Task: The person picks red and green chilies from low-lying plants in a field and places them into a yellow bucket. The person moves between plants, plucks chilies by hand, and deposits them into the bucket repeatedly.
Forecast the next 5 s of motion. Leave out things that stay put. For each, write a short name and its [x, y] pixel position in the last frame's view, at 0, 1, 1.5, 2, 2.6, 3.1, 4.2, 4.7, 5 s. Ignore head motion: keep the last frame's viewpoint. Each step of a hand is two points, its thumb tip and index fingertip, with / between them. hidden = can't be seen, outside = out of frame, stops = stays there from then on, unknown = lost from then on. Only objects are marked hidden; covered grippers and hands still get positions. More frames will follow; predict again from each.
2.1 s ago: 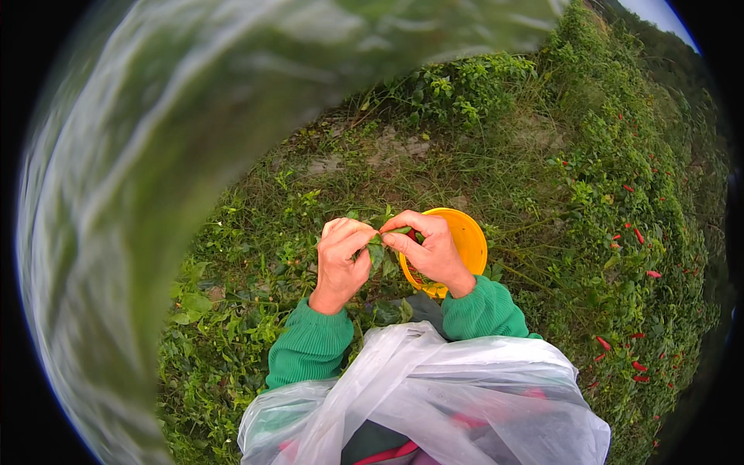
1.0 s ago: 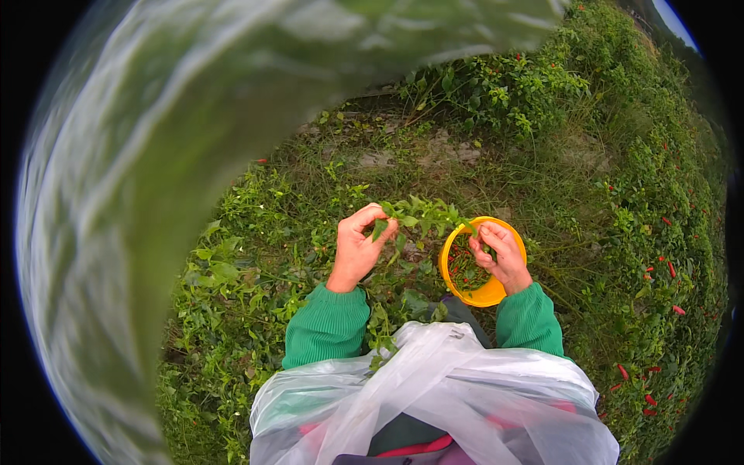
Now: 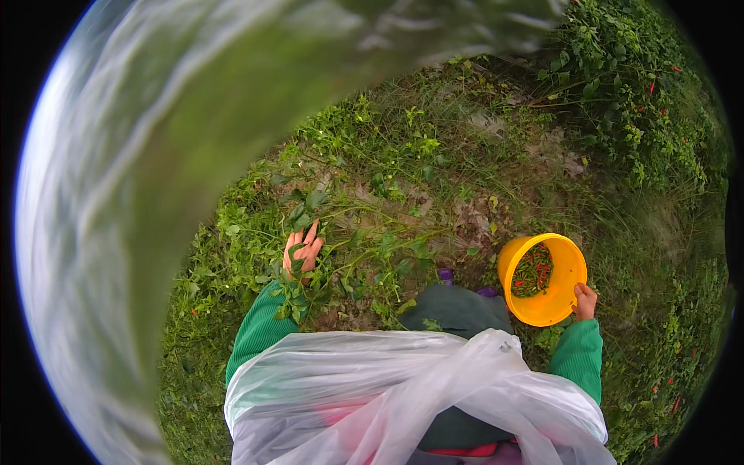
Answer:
small bunch of green chilies: hidden hidden [351, 256] [510, 269] hidden hidden hidden hidden hidden
left hand: [313, 242]/[318, 237] [364, 304]/[366, 292] [350, 255]/[346, 240] [315, 209]/[317, 197] [306, 168]/[310, 164] [324, 65]/[322, 59] outside outside outside
right hand: [578, 286]/[579, 283] [360, 229]/[360, 229] [355, 257]/[350, 255] [508, 265]/[503, 262] [562, 317]/[571, 307] [529, 362]/[531, 356] [463, 408]/[467, 406] outside outside

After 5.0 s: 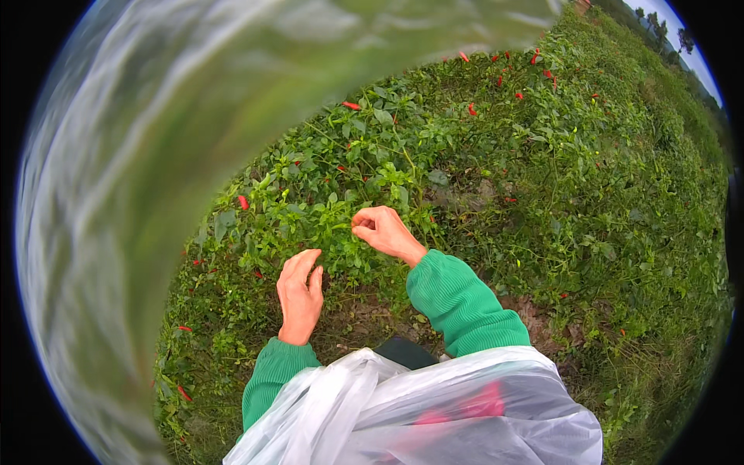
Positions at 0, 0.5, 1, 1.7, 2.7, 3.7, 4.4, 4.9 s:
handful of green chilies: [358, 223] [364, 279] [350, 322] hidden hidden [624, 272] [640, 269] [627, 261]
left hand: [320, 270]/[317, 251] [367, 289]/[368, 277] [343, 313]/[352, 320] [298, 313]/[303, 320] [417, 290]/[419, 301] [622, 264]/[618, 266] [631, 262]/[626, 262] [608, 235]/[608, 229]
right hand: [355, 230]/[357, 228] [376, 290]/[379, 285] [365, 317]/[363, 322] [486, 241]/[486, 228] [652, 219]/[652, 210] [620, 274]/[619, 268] [626, 272]/[625, 272] [627, 260]/[626, 256]

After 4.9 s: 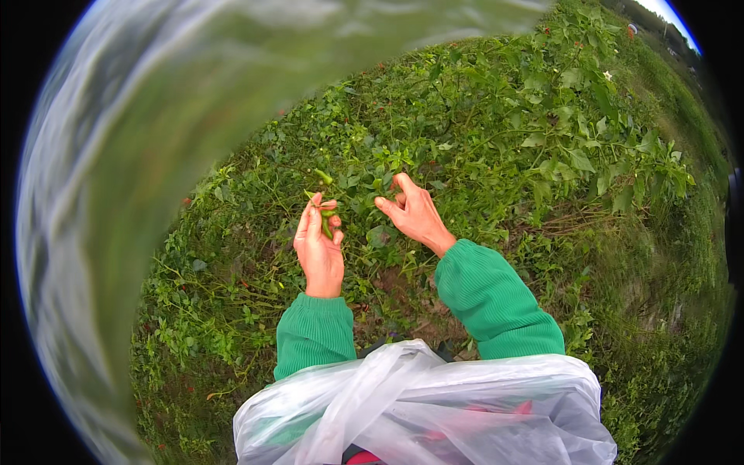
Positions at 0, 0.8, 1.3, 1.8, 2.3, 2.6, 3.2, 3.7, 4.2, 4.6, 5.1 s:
handful of green chilies: [327, 223] [347, 226] [331, 225] [315, 241] [321, 276] [308, 261] [305, 269] [305, 259] [299, 271] [288, 264] [293, 285]
left hand: [311, 208]/[319, 197] [359, 228]/[360, 212] [337, 226]/[336, 226] [326, 226]/[319, 227] [331, 277]/[326, 259] [317, 252]/[320, 248] [298, 250]/[301, 248] [314, 253]/[313, 252] [313, 259]/[307, 262] [298, 250]/[296, 252] [285, 261]/[291, 269]
right hand: [381, 199]/[390, 191] [373, 216]/[377, 213] [347, 235]/[352, 234] [354, 229]/[361, 235] [348, 221]/[348, 218] [334, 256]/[331, 248] [338, 230]/[351, 238] [322, 255]/[328, 255] [322, 263]/[333, 269] [337, 217]/[341, 191] [553, 125]/[560, 130]

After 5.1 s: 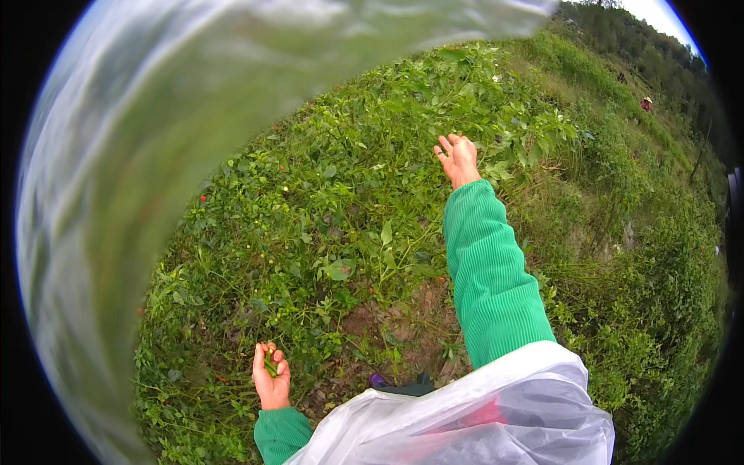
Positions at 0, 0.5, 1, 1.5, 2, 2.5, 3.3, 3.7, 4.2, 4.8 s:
handful of green chilies: [271, 364] [284, 313] [290, 266] [269, 344] [260, 393] [296, 431] [308, 461] [304, 439] [292, 442] [281, 423]
left hand: [254, 345]/[263, 350] [293, 300]/[292, 291] [288, 243]/[289, 245] [296, 265]/[287, 259] [238, 379]/[246, 380] [281, 417]/[285, 413] [288, 451]/[291, 448] [287, 427]/[291, 424] [272, 431]/[276, 428] [266, 406]/[270, 404]
right hand: [451, 136]/[458, 136] [364, 157]/[360, 147] [318, 256]/[307, 240] [314, 263]/[324, 260] [340, 397]/[324, 390] [404, 386]/[408, 384] [384, 386]/[385, 384] [335, 405]/[333, 404] [210, 224]/[214, 222] [257, 240]/[257, 226]

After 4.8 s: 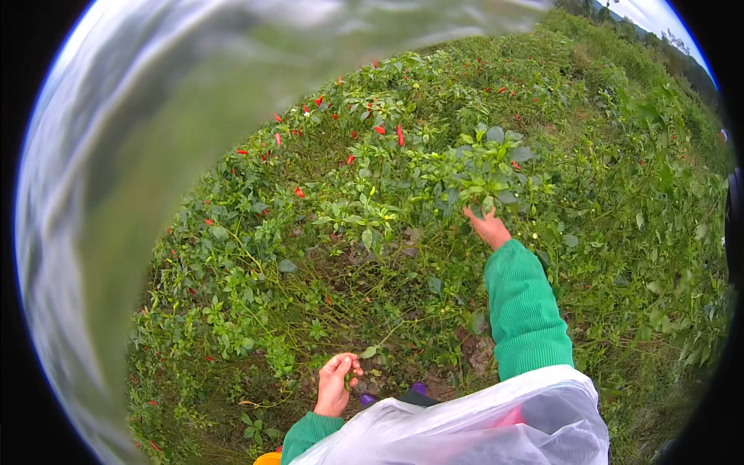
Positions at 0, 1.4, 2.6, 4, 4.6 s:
handful of green chilies: [348, 378] [424, 279] [459, 273] [391, 315] [420, 295]
red chili: [400, 136] [400, 136] [400, 136] [400, 136] [443, 201]
left hand: [350, 356]/[356, 357] [418, 255]/[425, 257] [464, 252]/[463, 252] [380, 292]/[389, 298] [432, 277]/[437, 278]
right hand: [463, 215]/[468, 200] [478, 224]/[477, 216] [468, 240]/[463, 229] [475, 208]/[476, 192] [445, 208]/[443, 203]

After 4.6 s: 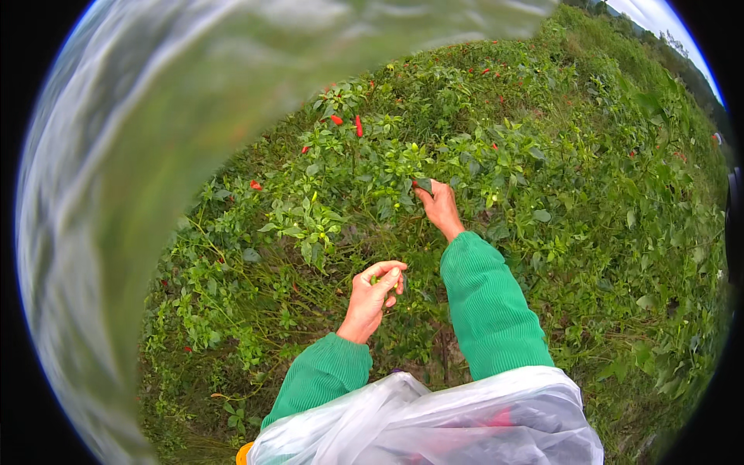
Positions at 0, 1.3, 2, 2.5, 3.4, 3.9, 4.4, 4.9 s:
handful of green chilies: [385, 288] [391, 253] [396, 288] [400, 318] [321, 359] [353, 316] [354, 312] [354, 324]
red chili: [415, 185] hidden hidden [408, 306] [325, 352] [354, 308] [359, 306] [359, 319]
left hand: [398, 269]/[404, 270] [407, 253]/[395, 249] [401, 248]/[402, 252] [408, 294]/[418, 296] [322, 336]/[326, 336] [347, 289]/[351, 299] [359, 289]/[358, 291] [359, 303]/[359, 304]
right hand: [417, 193]/[415, 187] [432, 217]/[420, 219] [411, 236]/[407, 230] [438, 181]/[442, 169] [380, 277]/[375, 267] [364, 283]/[349, 275] [378, 263]/[366, 246] [433, 192]/[434, 175]

